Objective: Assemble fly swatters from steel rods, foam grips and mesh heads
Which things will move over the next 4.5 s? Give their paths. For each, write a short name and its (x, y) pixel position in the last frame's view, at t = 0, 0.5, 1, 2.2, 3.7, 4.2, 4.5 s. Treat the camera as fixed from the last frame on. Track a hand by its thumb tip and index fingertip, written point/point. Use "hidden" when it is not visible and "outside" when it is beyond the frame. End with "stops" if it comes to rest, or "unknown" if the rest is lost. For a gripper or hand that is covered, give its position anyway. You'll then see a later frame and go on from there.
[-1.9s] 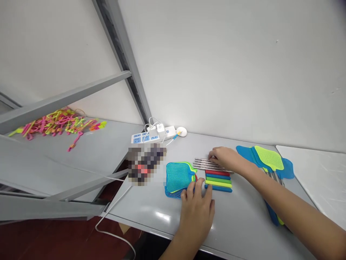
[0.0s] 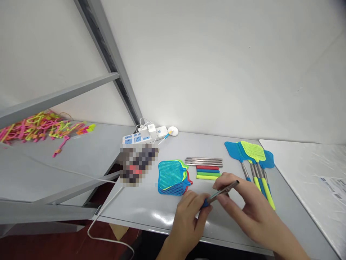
telescopic steel rod: (221, 192) (206, 204) (187, 188) (147, 185) (214, 246) outside outside
blue foam grip: (204, 205) (183, 215) (183, 199) (144, 200) hidden outside hidden
blue mesh swatter head: (171, 174) (171, 174) (171, 174) (169, 178) (281, 212) outside outside
left hand: (206, 206)/(212, 200) (159, 190)/(180, 192) (176, 195)/(180, 195) (141, 197)/(148, 195) outside/(204, 251) outside outside
right hand: (220, 196)/(215, 193) (216, 192)/(209, 205) (187, 179)/(181, 188) (168, 194)/(164, 167) (296, 223)/(277, 206) outside outside

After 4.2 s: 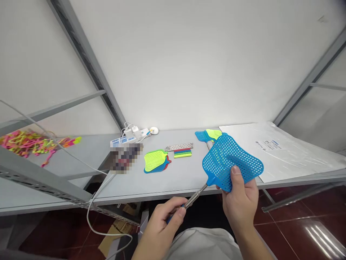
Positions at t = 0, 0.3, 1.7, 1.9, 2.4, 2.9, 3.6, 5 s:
telescopic steel rod: (195, 197) (198, 205) (176, 196) (188, 191) (199, 189) (180, 188) (214, 183) (229, 186)
blue foam grip: (170, 217) hidden (134, 211) (88, 229) (94, 226) (10, 242) (80, 223) (146, 204)
blue mesh swatter head: (231, 162) (235, 167) (227, 186) (281, 168) (301, 171) (326, 172) outside (320, 174)
left hand: (185, 209)/(186, 203) (188, 215)/(196, 213) (164, 196)/(171, 193) (130, 204)/(141, 198) (134, 201)/(148, 198) (82, 207)/(101, 206) (123, 201)/(139, 198) (148, 195)/(161, 195)
right hand: (233, 168)/(229, 163) (233, 174)/(231, 171) (201, 184)/(200, 193) (247, 168)/(244, 170) (232, 174)/(225, 175) (255, 164)/(249, 168) (237, 172)/(227, 175) (208, 186)/(199, 177)

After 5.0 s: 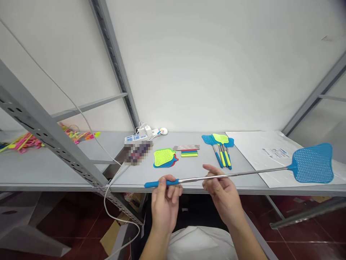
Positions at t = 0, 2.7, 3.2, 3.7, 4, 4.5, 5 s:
telescopic steel rod: (232, 175) (216, 144) (215, 146) (214, 147) hidden hidden hidden
blue foam grip: (160, 183) (218, 156) (219, 157) stops
blue mesh swatter head: (312, 164) (215, 135) (213, 138) stops
telescopic steel rod: (186, 146) (186, 146) (186, 146) (186, 146) (186, 146) (183, 146) (203, 125)
neon yellow foam grip: (189, 155) (189, 155) (189, 155) (189, 155) (189, 155) (190, 157) (194, 165)
right hand: (214, 175)/(206, 168) (217, 143)/(216, 145) (215, 146)/(216, 147) (215, 146)/(215, 145) (202, 139)/(201, 141) (183, 143)/(183, 145) (200, 127)/(200, 125)

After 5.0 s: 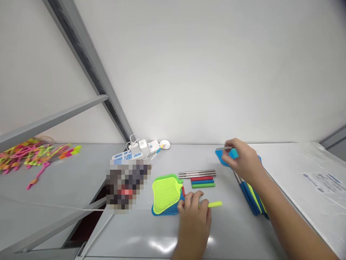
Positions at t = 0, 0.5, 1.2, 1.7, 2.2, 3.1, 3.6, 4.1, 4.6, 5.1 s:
telescopic steel rod: (228, 148) (267, 240) outside hidden outside (153, 259) (139, 223) (171, 238) outside outside
neon yellow foam grip: (212, 205) (197, 244) outside outside outside outside (134, 253) outside hidden hidden
neon yellow mesh swatter head: (166, 194) (166, 194) (166, 194) (166, 194) (166, 194) (165, 196) (168, 196) (257, 203) outside outside
left hand: (207, 207)/(210, 207) (199, 246)/(204, 248) outside unknown
right hand: (225, 153)/(224, 150) (287, 242)/(287, 242) unknown

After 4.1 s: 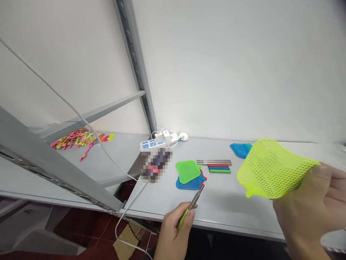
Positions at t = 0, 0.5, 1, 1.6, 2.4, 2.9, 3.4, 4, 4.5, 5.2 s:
telescopic steel rod: (196, 198) (262, 250) outside outside (290, 221) (278, 227) (284, 245) (261, 228) (248, 211) (234, 195)
neon yellow foam grip: (183, 219) hidden hidden hidden outside (313, 258) hidden hidden hidden outside
neon yellow mesh swatter head: (273, 170) (322, 220) outside outside (274, 168) (221, 177) (231, 189) (203, 181) (180, 168) (155, 169)
left hand: (194, 209)/(198, 209) outside outside outside (294, 229)/(300, 253) (242, 206)/(259, 200) (262, 218)/(288, 235) (233, 205)/(249, 216) (229, 198)/(243, 204) (202, 180)/(209, 185)
right hand: (316, 168)/(302, 168) outside outside outside (312, 235)/(305, 240) (296, 252)/(283, 246) (285, 252)/(283, 257) (279, 243)/outside (293, 246)/(284, 234) (298, 221)/(303, 229)

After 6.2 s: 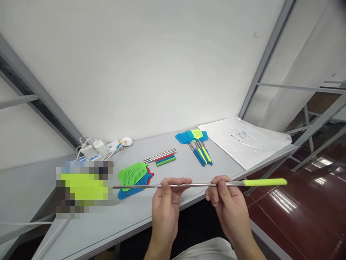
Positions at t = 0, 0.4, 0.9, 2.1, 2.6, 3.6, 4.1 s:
telescopic steel rod: (180, 186) (180, 177) (139, 182) (182, 179) (183, 183) (195, 193) (189, 185)
neon yellow foam grip: (265, 182) (275, 167) (254, 176) (290, 174) (291, 160) (257, 173) (264, 175)
neon yellow mesh swatter head: (85, 187) (46, 190) (6, 185) (47, 183) (50, 214) (99, 222) (98, 199)
left hand: (164, 180)/(179, 181) (128, 174)/(141, 180) (149, 177)/(161, 173) (124, 176)/(142, 169) (57, 221)/(85, 199) (129, 206)/(151, 196) (111, 191)/(127, 184)
right hand: (219, 180)/(212, 183) (246, 166)/(241, 168) (227, 172)/(221, 175) (221, 174)/(216, 175) (234, 168)/(230, 170) (207, 185)/(202, 190) (258, 165)/(244, 176)

